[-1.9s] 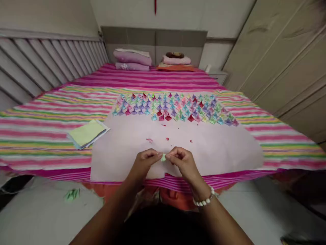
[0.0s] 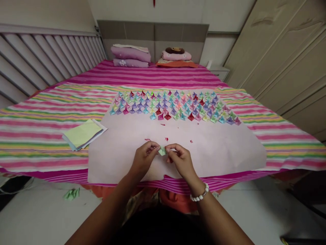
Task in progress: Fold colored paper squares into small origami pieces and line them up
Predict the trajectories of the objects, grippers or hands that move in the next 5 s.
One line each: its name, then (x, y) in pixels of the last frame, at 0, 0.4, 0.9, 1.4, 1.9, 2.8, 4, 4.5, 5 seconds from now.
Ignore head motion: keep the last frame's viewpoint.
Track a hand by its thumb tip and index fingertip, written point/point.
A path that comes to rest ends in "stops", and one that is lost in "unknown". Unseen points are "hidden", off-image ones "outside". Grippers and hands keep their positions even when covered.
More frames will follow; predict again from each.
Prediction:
small green origami piece: (162, 151) (163, 144) (164, 136) (164, 135) (164, 136) (164, 135) (163, 135) (146, 116) (146, 117)
left hand: (160, 148)/(160, 149) (161, 143)/(159, 143) (162, 135)/(160, 136) (162, 134)/(162, 134) (159, 137)/(163, 135) (164, 136)/(165, 135) (158, 137)/(160, 138) (143, 119)/(144, 120) (143, 119)/(145, 119)
right hand: (166, 149)/(165, 149) (167, 142)/(166, 144) (167, 134)/(165, 136) (166, 133)/(165, 134) (170, 135)/(167, 134) (167, 136)/(165, 135) stops

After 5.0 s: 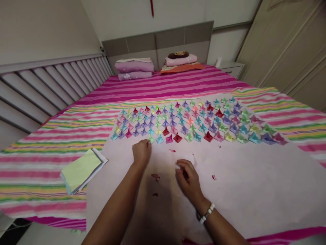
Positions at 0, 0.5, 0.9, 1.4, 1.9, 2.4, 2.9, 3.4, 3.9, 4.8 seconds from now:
pale yellow paper square: (81, 169) (81, 169) (81, 169) (78, 169) (78, 168) (73, 169) (35, 176) (99, 187) (150, 215) (175, 213)
left hand: (149, 143)/(150, 143) (126, 156)/(126, 152) (78, 170)/(80, 165) (96, 171)/(89, 165) (95, 172)/(89, 167) (89, 171)/(87, 167) (46, 172)/(51, 171) (103, 178)/(98, 176) (148, 205)/(150, 191) (162, 223)/(149, 190)
right hand: (179, 169)/(176, 164) (179, 169)/(176, 165) (178, 169)/(176, 167) (177, 170)/(176, 170) (177, 170)/(177, 170) (177, 170)/(177, 170) (177, 170)/(176, 170) (179, 168)/(178, 169) (178, 213)/(172, 187) (183, 201)/(179, 202)

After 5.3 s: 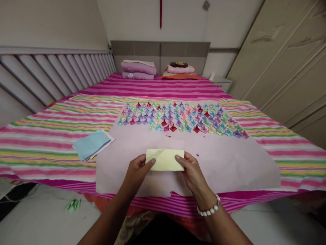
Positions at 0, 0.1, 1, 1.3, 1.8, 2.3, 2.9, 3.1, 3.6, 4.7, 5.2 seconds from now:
pale yellow paper square: (165, 160) (164, 158) (158, 155) (159, 152) (163, 159) (170, 162) (168, 166) (168, 166) (168, 170) (162, 162) (166, 165)
left hand: (156, 159)/(157, 156) (152, 153)/(154, 152) (159, 156)/(163, 153) (164, 162)/(167, 154) (166, 165)/(168, 161) (165, 166)/(165, 154) (164, 163)/(164, 162) (163, 163)/(163, 164) (165, 164)/(163, 166) (158, 158)/(158, 159) (162, 161)/(161, 162)
right hand: (176, 156)/(174, 153) (175, 156)/(174, 154) (167, 171)/(163, 165) (169, 164)/(169, 167) (170, 162)/(172, 148) (171, 161)/(170, 154) (168, 165)/(173, 147) (164, 166)/(166, 159) (169, 158)/(170, 160) (172, 156)/(168, 162) (170, 159)/(170, 162)

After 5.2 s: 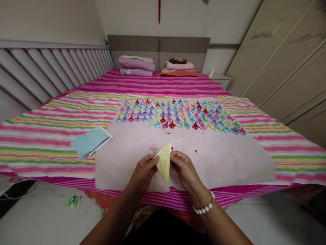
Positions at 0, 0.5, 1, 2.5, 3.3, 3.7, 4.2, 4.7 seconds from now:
pale yellow paper square: (165, 161) (165, 163) (165, 161) (161, 161) (163, 163) (165, 160) (162, 155) (166, 158)
left hand: (161, 157)/(160, 158) (162, 157)/(162, 160) (161, 156)/(160, 158) (162, 161)/(159, 155) (160, 162)/(161, 151) (163, 157)/(167, 156) (164, 158)/(162, 160) (170, 168)/(168, 170)
right hand: (169, 155)/(168, 157) (169, 154)/(169, 156) (165, 158)/(166, 158) (168, 161)/(160, 159) (170, 160)/(165, 158) (169, 158)/(168, 156) (169, 153)/(166, 154) (166, 154)/(169, 157)

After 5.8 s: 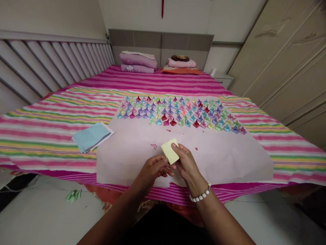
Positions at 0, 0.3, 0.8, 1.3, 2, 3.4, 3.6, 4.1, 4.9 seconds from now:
left hand: (170, 158)/(170, 164) (169, 158)/(170, 163) (172, 164)/(171, 169) (171, 167)/(172, 167) (166, 154)/(165, 155) (163, 156)/(167, 152) (161, 156)/(168, 157) (163, 157)/(170, 154) (164, 154)/(165, 151)
right hand: (172, 143)/(172, 148) (172, 143)/(171, 148) (170, 143)/(171, 148) (170, 143)/(171, 148) (169, 148)/(170, 149) (164, 158)/(165, 156) (164, 159)/(165, 156) (168, 153)/(164, 156) (167, 154)/(166, 154)

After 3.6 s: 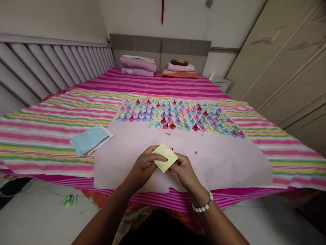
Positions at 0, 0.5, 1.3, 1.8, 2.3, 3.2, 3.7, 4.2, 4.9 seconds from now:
left hand: (160, 161)/(168, 161) (163, 161)/(170, 158) (163, 159)/(164, 155) (162, 159)/(165, 161) (155, 149)/(158, 149) (165, 160)/(162, 160) (162, 154)/(161, 155) (163, 158)/(163, 151) (160, 156)/(163, 151)
right hand: (164, 163)/(164, 161) (167, 158)/(164, 160) (166, 159)/(165, 159) (166, 160)/(166, 158) (172, 153)/(169, 152) (170, 154)/(169, 157) (166, 156)/(166, 156) (168, 156)/(166, 159) (168, 158)/(164, 160)

